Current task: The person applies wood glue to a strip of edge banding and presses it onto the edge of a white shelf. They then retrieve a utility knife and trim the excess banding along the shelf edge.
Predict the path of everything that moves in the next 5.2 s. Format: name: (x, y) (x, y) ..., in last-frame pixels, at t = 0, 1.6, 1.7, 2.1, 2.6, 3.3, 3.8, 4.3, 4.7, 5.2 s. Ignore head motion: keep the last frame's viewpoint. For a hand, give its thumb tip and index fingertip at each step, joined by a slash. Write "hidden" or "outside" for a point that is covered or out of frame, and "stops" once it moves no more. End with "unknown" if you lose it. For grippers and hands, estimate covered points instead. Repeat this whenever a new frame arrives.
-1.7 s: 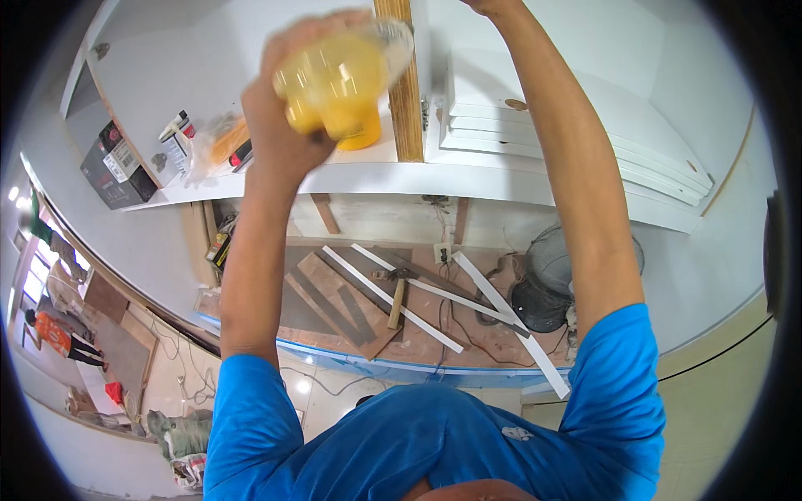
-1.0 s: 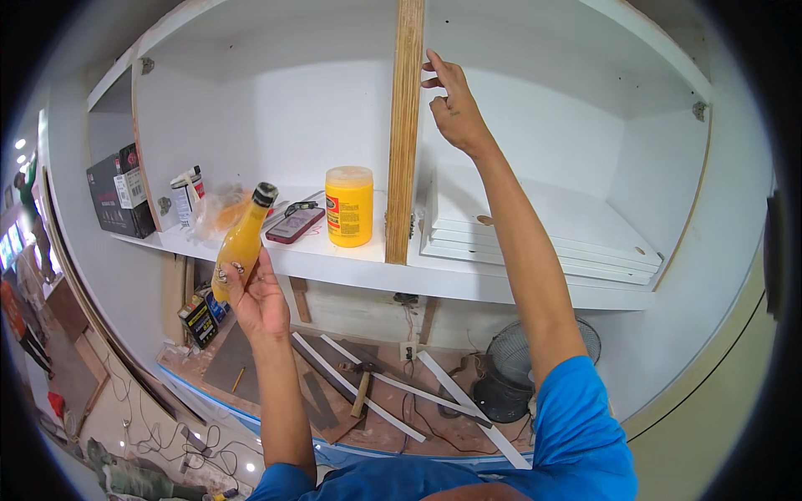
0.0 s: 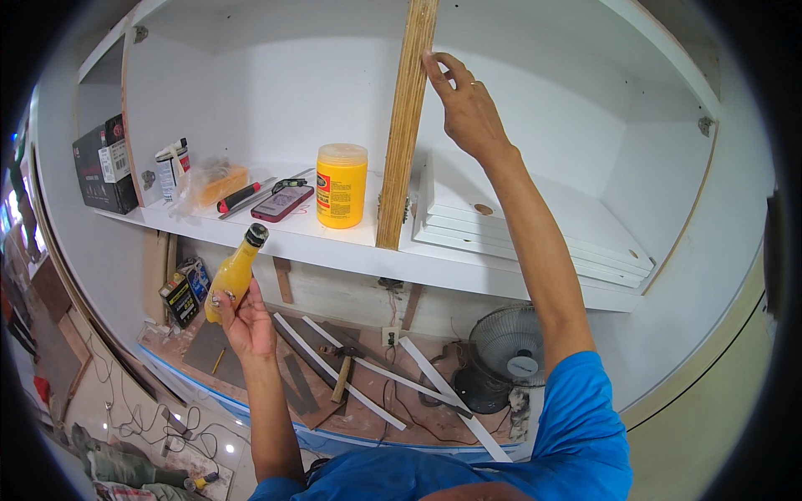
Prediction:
yellow glue bottle: (233, 276) (227, 307) (227, 309) (222, 310) (220, 364) (260, 405) (306, 347) (333, 362) (274, 374) (244, 405)
left hand: (217, 295)/(225, 276) (210, 328)/(217, 306) (211, 329)/(219, 305) (204, 342)/(218, 311) (205, 381)/(215, 360) (247, 411)/(255, 401) (286, 358)/(301, 351) (310, 367)/(322, 362) (256, 382)/(265, 376) (232, 416)/(235, 408)

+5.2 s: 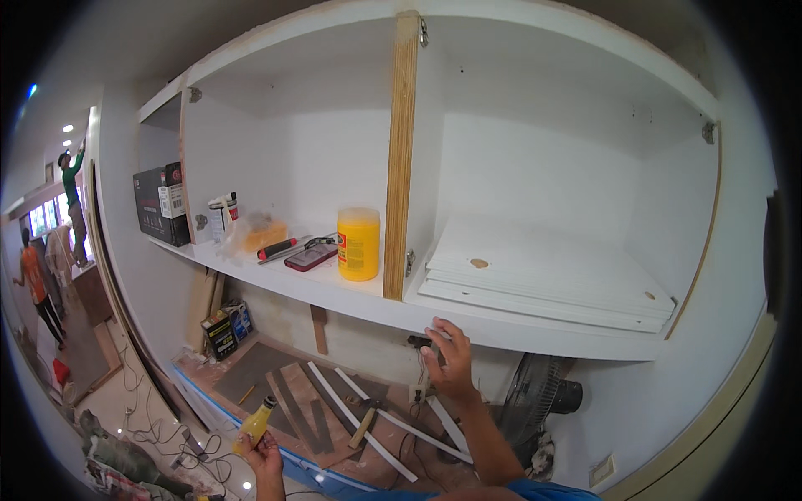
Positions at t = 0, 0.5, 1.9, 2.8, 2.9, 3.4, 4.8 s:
yellow glue bottle: (254, 427) (251, 448) (263, 404) (309, 427) (313, 432) (304, 413) (302, 417)
left hand: (240, 433)/(245, 428) (237, 461)/(245, 453) (256, 394)/(260, 396) (311, 437)/(308, 419) (311, 437)/(309, 419) (309, 428)/(306, 410) (308, 430)/(303, 416)
right hand: (425, 353)/(427, 335) (432, 343)/(433, 324) (313, 463)/(315, 453) stops

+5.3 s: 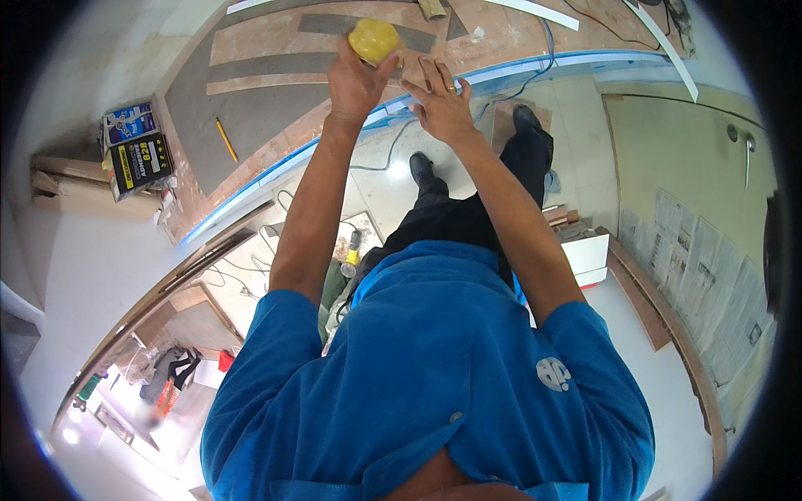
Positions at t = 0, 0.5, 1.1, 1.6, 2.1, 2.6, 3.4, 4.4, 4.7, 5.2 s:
yellow glue bottle: (375, 41) (372, 51) (375, 45) (337, 48) (299, 51) (317, 52) (335, 42) (255, 60) (271, 60) (262, 64)
left hand: (397, 56)/(357, 35) (399, 62)/(358, 34) (400, 60)/(362, 33) (370, 59)/(331, 43) (336, 57)/(301, 47) (327, 55)/(294, 49) (356, 52)/(313, 38) (295, 57)/(260, 52) (306, 60)/(272, 57) (297, 63)/(262, 60)

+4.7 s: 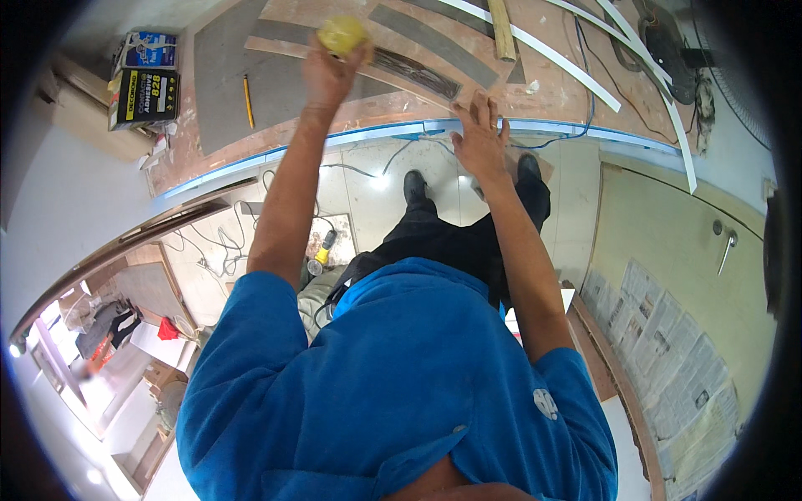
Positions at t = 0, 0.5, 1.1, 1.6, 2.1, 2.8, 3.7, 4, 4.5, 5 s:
yellow glue bottle: (342, 36) (330, 37) (328, 21) (276, 11) (313, 28) (314, 35) (288, 29) (308, 24) (367, 39) (354, 29)
left hand: (377, 51)/(342, 34) (366, 50)/(330, 33) (343, 31)/(310, 17) (315, 21)/(283, 8) (327, 34)/(297, 23) (330, 39)/(301, 28) (319, 36)/(286, 28) (348, 36)/(312, 25) (378, 47)/(344, 27) (393, 51)/(358, 24)

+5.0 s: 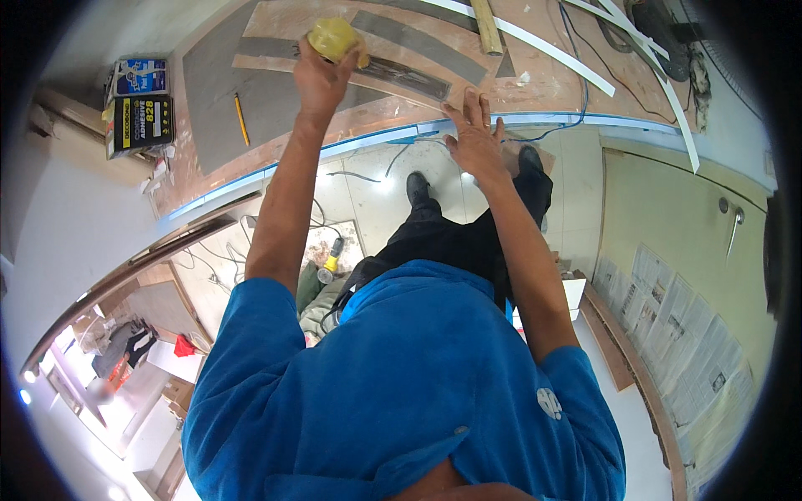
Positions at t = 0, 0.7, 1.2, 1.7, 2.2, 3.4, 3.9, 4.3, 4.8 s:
yellow glue bottle: (335, 40) (361, 41) (428, 80) (434, 59) (449, 58) (428, 68) (392, 67) (378, 64) (418, 60)
left hand: (376, 58)/(338, 34) (396, 59)/(355, 36) (442, 98)/(411, 62) (456, 86)/(426, 51) (464, 79)/(438, 43) (442, 84)/(411, 50) (425, 87)/(388, 56) (411, 81)/(373, 58) (428, 71)/(397, 45)

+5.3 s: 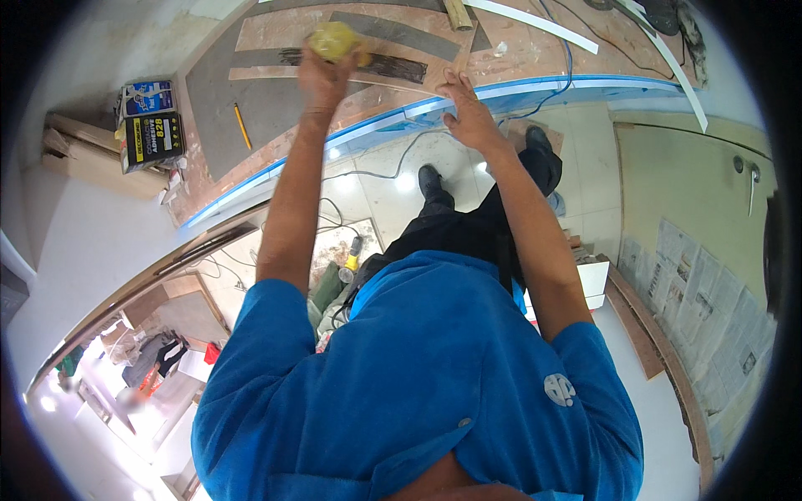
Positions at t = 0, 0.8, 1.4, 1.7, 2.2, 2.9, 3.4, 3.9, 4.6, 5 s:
yellow glue bottle: (336, 44) (278, 53) (229, 53) (214, 56) (212, 50) (206, 48) (200, 60) (222, 61) (234, 57) (219, 58)
long grey edge banding strip: (357, 61) (330, 63) (315, 62) (308, 61) (305, 61) (303, 60) (303, 60) (304, 60) (313, 61) (310, 60)
left hand: (362, 53)/(323, 37) (301, 53)/(270, 55) (250, 51)/(228, 52) (237, 52)/(218, 52) (231, 47)/(212, 47) (223, 45)/(200, 48) (218, 57)/(197, 60) (234, 61)/(215, 62) (251, 58)/(231, 58) (245, 55)/(224, 54)
right hand: (446, 115)/(440, 90) (442, 97)/(445, 70) stops

